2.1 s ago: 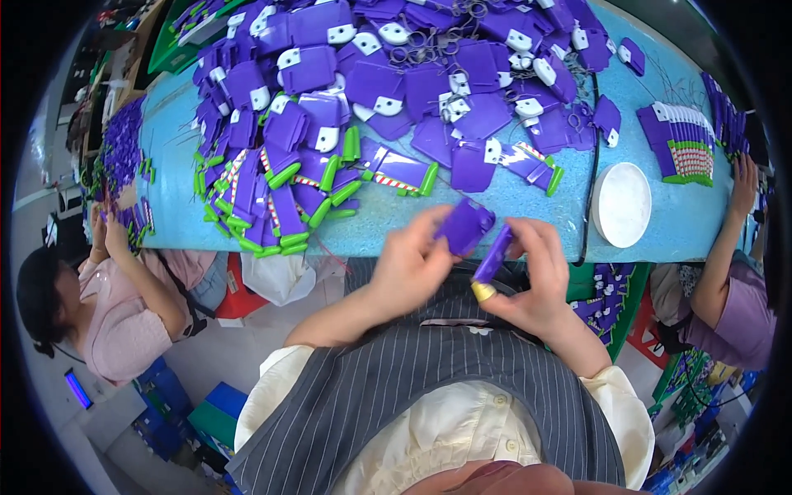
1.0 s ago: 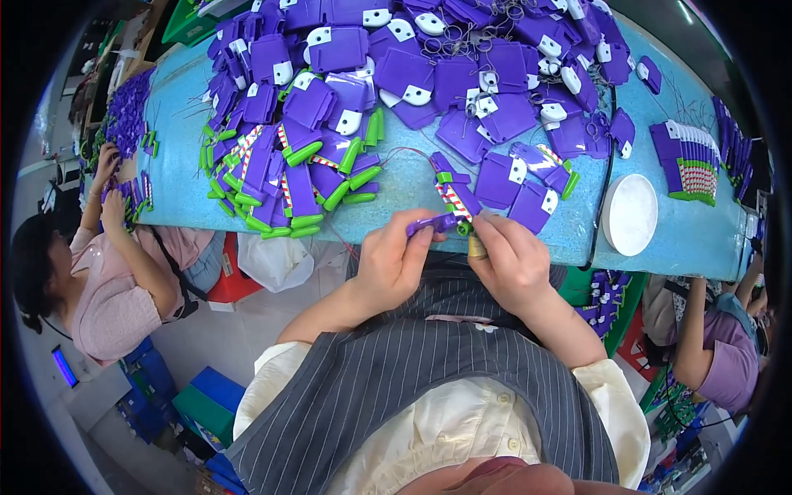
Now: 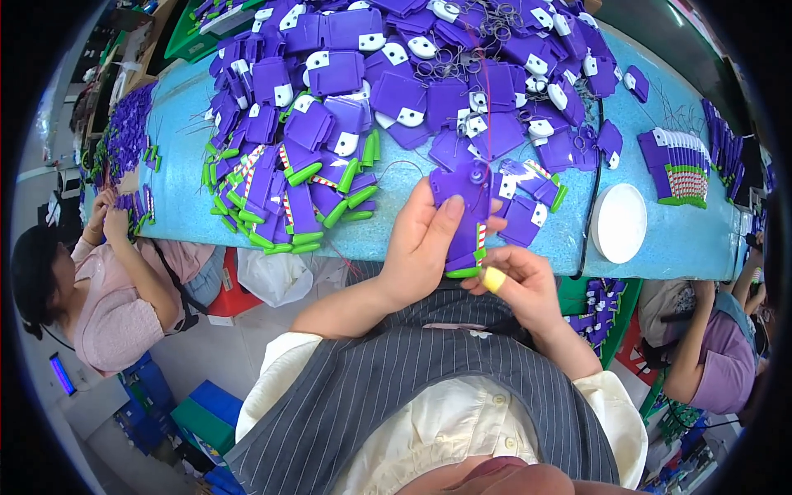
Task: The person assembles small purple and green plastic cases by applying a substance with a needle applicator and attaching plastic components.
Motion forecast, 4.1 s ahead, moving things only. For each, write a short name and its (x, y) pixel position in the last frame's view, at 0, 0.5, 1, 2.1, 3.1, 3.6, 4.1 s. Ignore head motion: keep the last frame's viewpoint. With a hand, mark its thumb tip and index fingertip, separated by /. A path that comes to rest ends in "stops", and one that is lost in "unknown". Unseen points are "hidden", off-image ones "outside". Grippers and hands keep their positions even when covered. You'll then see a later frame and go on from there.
purple case base shell: (460, 192) (456, 219) (478, 245) (510, 246) (470, 248) (490, 251) (527, 266)
purple wing with green tip and stripes: (465, 241) (452, 268) (472, 279) hidden (470, 297) (480, 296) (506, 309)
small metal torsion spring: hidden hidden hidden hidden hidden (643, 225) (548, 268)
left hand: (452, 197)/(467, 176) (465, 244)/(477, 221) (475, 267)/(485, 236) (497, 262)/(504, 229) (468, 267)/(483, 240) (487, 272)/(506, 241) (512, 285)/(533, 254)
right hand: (496, 269)/(484, 258) (526, 214)/(524, 195) (512, 246)/(520, 223) (512, 250)/(517, 220) (647, 189)/(653, 184) (650, 240)/(654, 237) (563, 279)/(564, 271)

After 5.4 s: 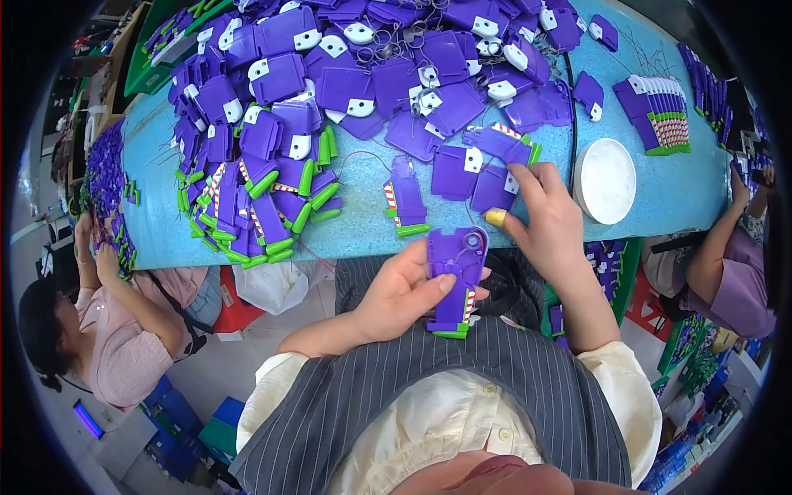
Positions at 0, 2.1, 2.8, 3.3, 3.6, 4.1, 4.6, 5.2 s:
purple cover with white corner: (495, 189) (465, 241) (626, 95) stops
purple wing with green tip and stripes: (453, 306) (487, 261) (637, 119) (642, 130) stops
purple wing with green tip and stripes: (407, 197) (407, 197) (407, 197) (407, 197) (407, 197) (424, 202) (451, 308) (450, 277)
purple case base shell: hidden hidden (457, 103) (493, 232) (456, 221) (361, 236) (488, 262) (447, 225)
purple cover with white corner: (454, 109) (454, 109) (459, 97) (504, 229) (499, 248) (487, 199) stops
left hand: (448, 277)/(464, 238) (465, 249)/(467, 228) (451, 134)/(450, 102) (469, 276)/(479, 216) (438, 237)/(443, 206) (357, 239)/(378, 219) (484, 263)/(497, 254) (450, 245)/(457, 210)
right hand: (508, 212)/(517, 174) (482, 272)/(487, 261) (641, 103)/(653, 92) (486, 287)/(498, 206) (475, 262)/(515, 205) (444, 257)/(435, 227) (538, 206)/(506, 189) (496, 234)/(493, 201)

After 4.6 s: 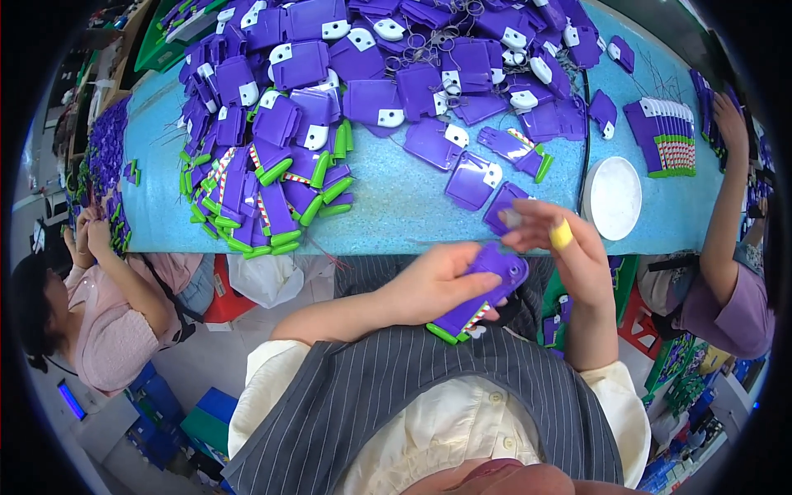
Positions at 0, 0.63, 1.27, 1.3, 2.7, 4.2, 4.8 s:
purple wing with green tip and stripes: (460, 312) (466, 281) hidden hidden (416, 259) (497, 286) (481, 308)
purple case base shell: (497, 270) (464, 229) (497, 277) (501, 285) (384, 201) (515, 237) (478, 259)
small metal torsion spring: hidden hidden hidden hidden (448, 113) (536, 243) (495, 248)
left hand: (494, 270)/(506, 262) (466, 249)/(474, 216) (475, 283)/(493, 258) (476, 294)/(495, 271) (397, 226)/(402, 187) (500, 261)/(519, 230) (474, 285)/(494, 255)
right hand: (551, 218)/(521, 200) (510, 242)/(512, 210) (514, 218)/(511, 215) (519, 206)/(514, 202) (463, 130)/(478, 130) (551, 254)/(549, 248) (518, 233)/(532, 203)

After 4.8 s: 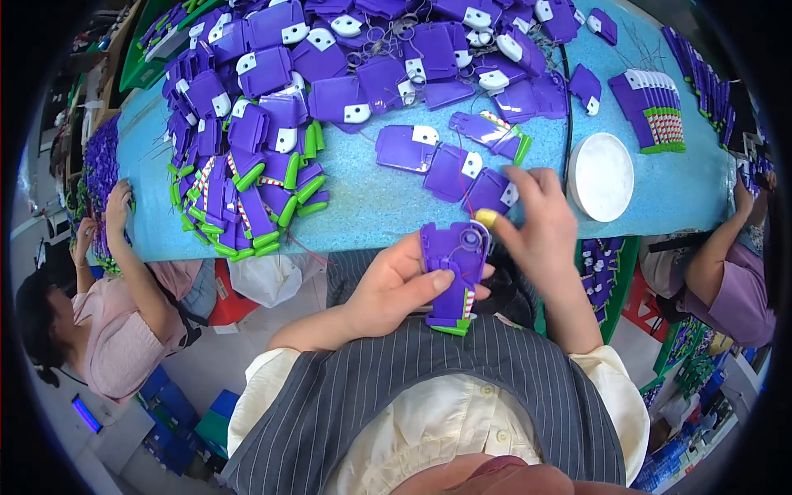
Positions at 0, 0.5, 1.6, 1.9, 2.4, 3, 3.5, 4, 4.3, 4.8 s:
purple wing with green tip and stripes: (452, 303) (436, 293) (440, 301) (444, 307) (455, 285) (480, 254) (471, 229) (628, 149) (642, 126) (654, 134)
purple case base shell: (453, 250) (459, 246) (448, 254) (455, 262) (464, 258) (456, 232) (443, 206) (617, 114) hidden hidden
purple cover with white corner: (491, 194) (506, 191) (465, 249) (461, 257) (465, 252) (457, 226) (442, 198) (623, 109) (621, 87) (639, 95)
purple case base shell: hidden hidden hidden hidden hidden hidden hidden hidden (413, 154) (467, 235)
purple cover with white corner: (406, 147) (406, 147) (406, 147) (406, 147) (406, 147) (406, 147) (406, 147) (406, 147) (410, 146) (465, 232)
left hand: (449, 278)/(471, 245) (450, 270)/(465, 231) (447, 290)/(467, 238) (461, 288)/(472, 250) (456, 275)/(465, 254) (457, 241)/(464, 224) (452, 226)/(456, 206) (415, 190)/(425, 141) (391, 172)/(398, 137) (463, 254)/(477, 210)
right hand: (500, 220)/(512, 187) (515, 226)/(524, 184) (485, 253)/(477, 222) (476, 257)/(469, 224) (477, 264)/(495, 253) (481, 273)/(486, 266) (480, 256)/(479, 245) (621, 154)/(628, 129) (635, 100)/(647, 89) (500, 261)/(510, 174)

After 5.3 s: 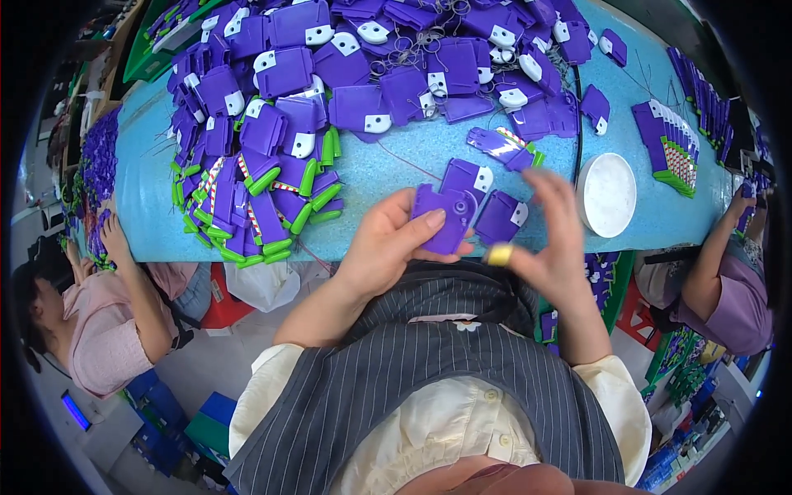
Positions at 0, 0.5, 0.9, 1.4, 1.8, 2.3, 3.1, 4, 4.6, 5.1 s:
purple case base shell: (443, 219) (427, 188) (460, 234) (459, 231) (465, 238) (465, 242) (413, 207) (425, 205) (494, 232) (492, 230)
purple wing with green tip and stripes: (505, 148) (488, 215) (445, 285) (455, 287) (457, 288) (459, 289) (429, 262) (436, 258) (493, 265) (480, 283)
small metal torsion spring: hidden hidden hidden hidden hidden hidden hidden hidden (521, 249) (624, 222)
left hand: (441, 217)/(458, 202) (419, 194)/(435, 169) (451, 229)/(467, 216) (459, 249)/(470, 217) (462, 257)/(469, 227) (466, 261)/(476, 232) (426, 228)/(430, 199) (423, 220)/(438, 186) (486, 247)/(499, 215) (486, 254)/(502, 220)
right hand: (506, 234)/(534, 174) (499, 229)/(500, 209) (543, 167)/(522, 148) (497, 233)/(509, 220) (498, 234)/(512, 226) (492, 238)/(513, 234) (469, 213)/(474, 173) (495, 107)/(505, 99) (545, 250)/(543, 246) (627, 240)/(630, 238)

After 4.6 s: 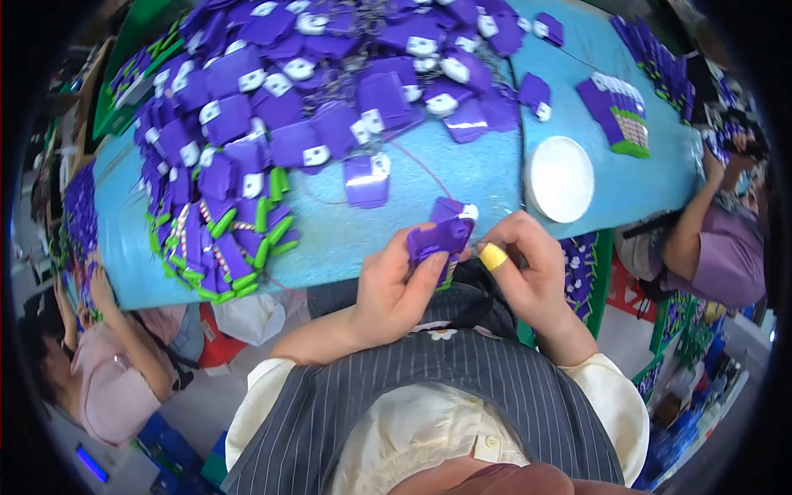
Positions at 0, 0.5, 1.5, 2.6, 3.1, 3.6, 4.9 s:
purple case base shell: (439, 240) (437, 239) (473, 280) (410, 263) (432, 283) (442, 276) (622, 128)
purple cover with white corner: (452, 214) (452, 214) (452, 214) (454, 227) (435, 280) (439, 273) (622, 125)
purple wing with green tip and stripes: (443, 272) (432, 292) (448, 318) (418, 316) (433, 326) (434, 319) (613, 171)
small metal torsion spring: (471, 251) (579, 203) (492, 279) (422, 247) hidden hidden hidden
left hand: (433, 257)/(443, 223) (433, 264)/(448, 227) (450, 299)/(474, 272) (413, 290)/(422, 255) (438, 316)/(451, 267) (435, 293)/(442, 274) (435, 168)/(409, 113)
right hand: (497, 248)/(494, 245) (585, 221)/(587, 219) (511, 281)/(519, 252) (465, 230)/(471, 202) (453, 276)/(438, 251) (458, 270)/(475, 262) (625, 152)/(634, 131)

